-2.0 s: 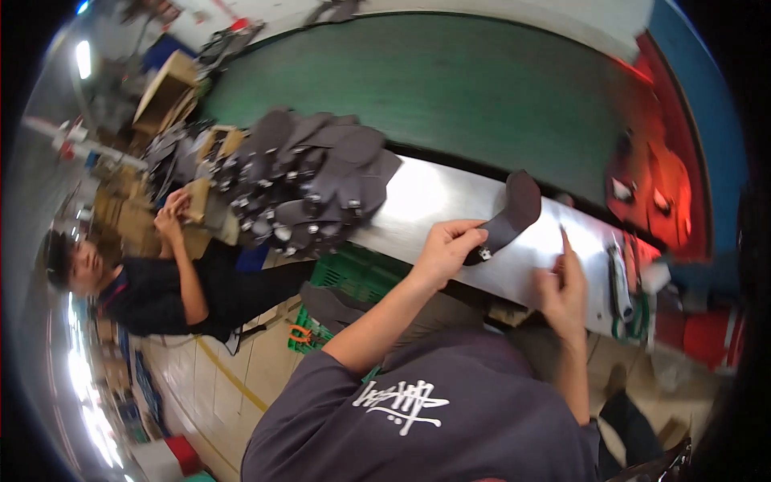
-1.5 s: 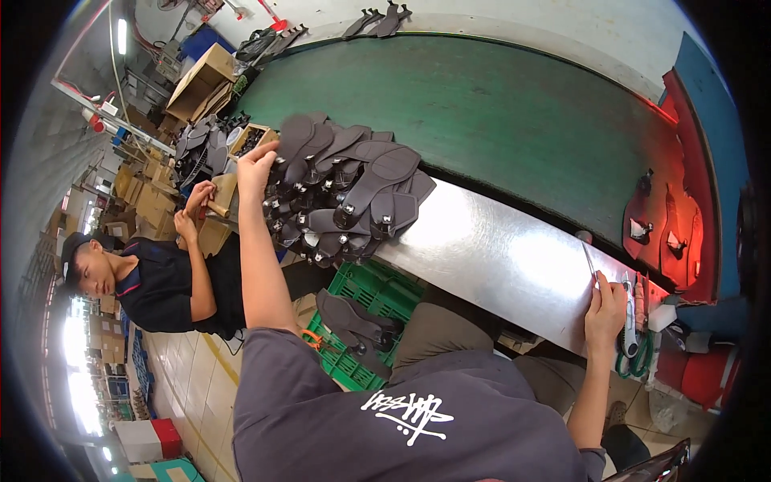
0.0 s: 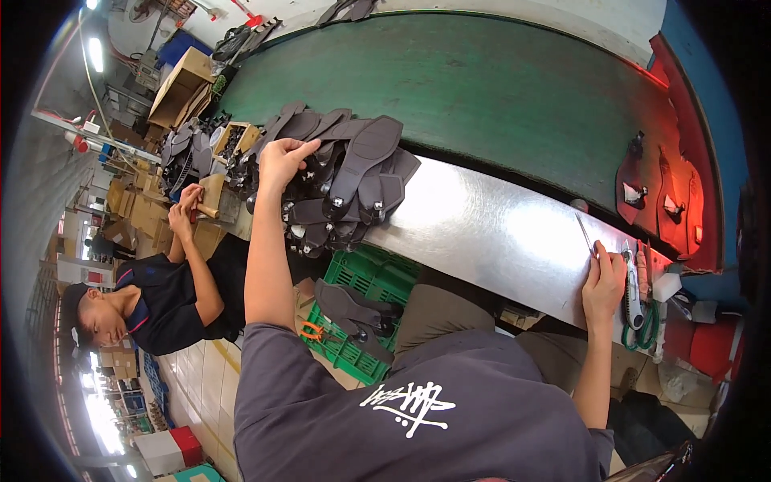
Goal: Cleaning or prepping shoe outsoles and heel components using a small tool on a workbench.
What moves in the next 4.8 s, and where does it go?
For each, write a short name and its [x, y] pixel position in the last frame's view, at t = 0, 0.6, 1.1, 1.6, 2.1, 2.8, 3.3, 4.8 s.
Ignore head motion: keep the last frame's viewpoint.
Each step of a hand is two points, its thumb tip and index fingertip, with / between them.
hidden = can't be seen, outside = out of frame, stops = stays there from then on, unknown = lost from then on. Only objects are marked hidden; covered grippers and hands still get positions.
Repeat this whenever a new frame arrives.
wooden-handled metal tool: [593, 253] [593, 253] [535, 317] [520, 290] [512, 289] [513, 288] [525, 296] [608, 264]
dark outsole with attached heel: [337, 133] [333, 133] [443, 197] [532, 210] [514, 201] [524, 209] [518, 220] hidden
left hand: [317, 142]/[305, 152] [306, 151]/[303, 147] [404, 262]/[399, 230] [441, 220]/[490, 238] [478, 227]/[501, 245] [480, 234]/[499, 245] [478, 239]/[500, 262] [245, 110]/[235, 113]
right hand: [597, 260]/[600, 243] [597, 260]/[600, 243] [531, 296]/[515, 267] [511, 283]/[506, 251] [505, 284]/[508, 249] [504, 288]/[501, 261] [520, 284]/[505, 270] [602, 273]/[603, 258]

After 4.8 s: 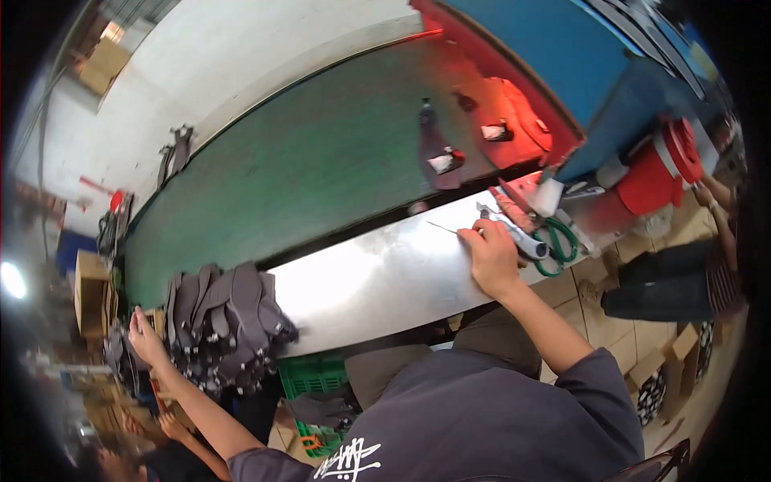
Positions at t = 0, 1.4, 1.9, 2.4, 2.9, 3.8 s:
wooden-handled metal tool: [467, 237] [481, 250] [489, 250] [495, 258] [473, 248] [473, 248]
dark flat shoe outsole: [435, 147] [422, 156] [426, 151] [396, 194] [454, 269] [427, 315]
black shoe heel: [447, 161] [424, 143] [433, 149] [399, 164] [392, 305] [387, 313]
left hand: [139, 309]/[135, 312] [415, 142]/[410, 142] [428, 151]/[416, 142] [376, 173]/[377, 164] [387, 307]/[392, 283] [376, 313]/[382, 289]
right hand: [475, 244]/[467, 232] [443, 269]/[444, 259] [446, 266]/[448, 256] [455, 266]/[458, 255] [450, 272]/[460, 250] [439, 326]/[426, 299]

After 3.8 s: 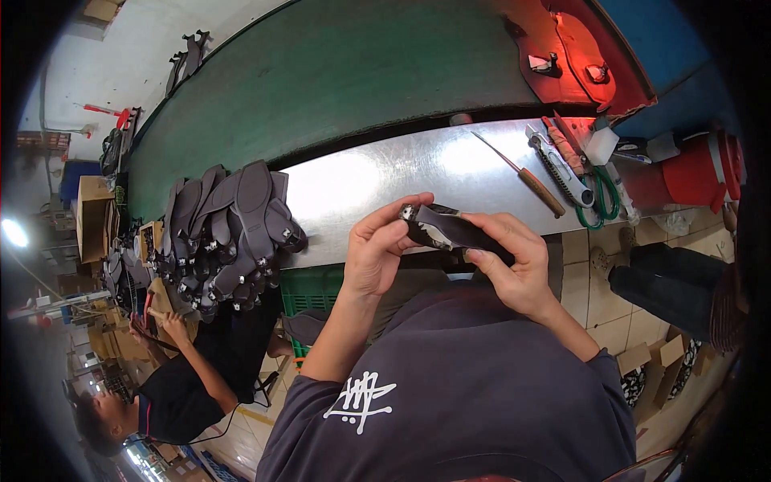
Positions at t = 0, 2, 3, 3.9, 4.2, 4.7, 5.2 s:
dark flat shoe outsole: [472, 236] [464, 252] [466, 246] [462, 247] [458, 246] [460, 255] [453, 256]
black shoe heel: [423, 225] [427, 247] [433, 234] [430, 231] [428, 231] [423, 254] [422, 260]
left hand: [405, 225]/[415, 199] [408, 264]/[421, 240] [413, 240]/[430, 211] [426, 238]/[433, 212] [421, 241]/[432, 214] [423, 243]/[438, 224] [430, 242]/[438, 240]
right hand: [476, 252]/[468, 218] [470, 267]/[458, 237] [463, 253]/[456, 243] [455, 266]/[456, 250] [451, 265]/[453, 253] [462, 257]/[468, 243] [453, 258]/[458, 245]

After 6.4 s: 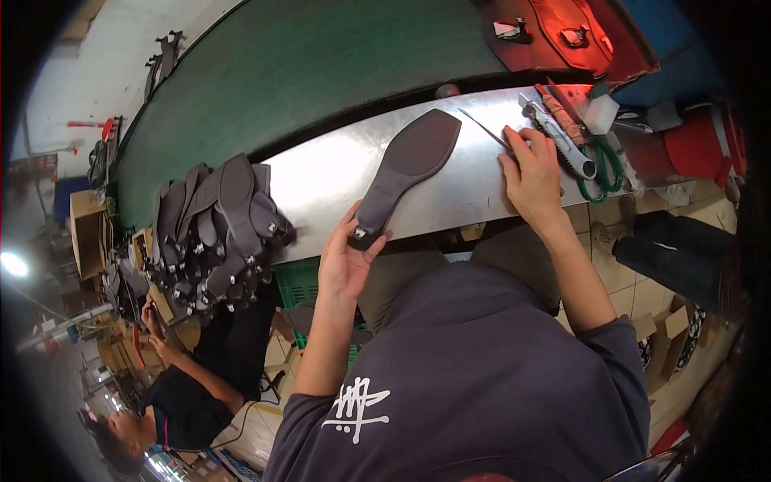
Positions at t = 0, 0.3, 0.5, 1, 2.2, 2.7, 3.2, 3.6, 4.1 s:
wooden-handled metal tool: [506, 146] [494, 194] [443, 254] [445, 233] [430, 242] [439, 239] [435, 247] [427, 278] [429, 224]
dark flat shoe outsole: [405, 171] [405, 173] [424, 163] [448, 161] [462, 178] [392, 136] [383, 141] [395, 147] [418, 161]
black shoe heel: [361, 235] [375, 241] [394, 245] [413, 248] [390, 236] [400, 237] [404, 236] [400, 231] [413, 233]
left hand: [350, 221]/[359, 204] [361, 212]/[375, 212] [382, 203]/[396, 205] [399, 202]/[414, 210] [321, 213]/[388, 215] [356, 181]/[400, 202] [376, 183]/[393, 208] [360, 182]/[401, 195] [402, 196]/[418, 213]
right hand: [509, 157]/[510, 134] [496, 204]/[486, 196] [453, 257]/[432, 214] [452, 240]/[439, 213] [446, 247]/[435, 240] [441, 247]/[443, 242] [442, 254]/[442, 251] [440, 277]/[440, 274] [421, 253]/[410, 212]

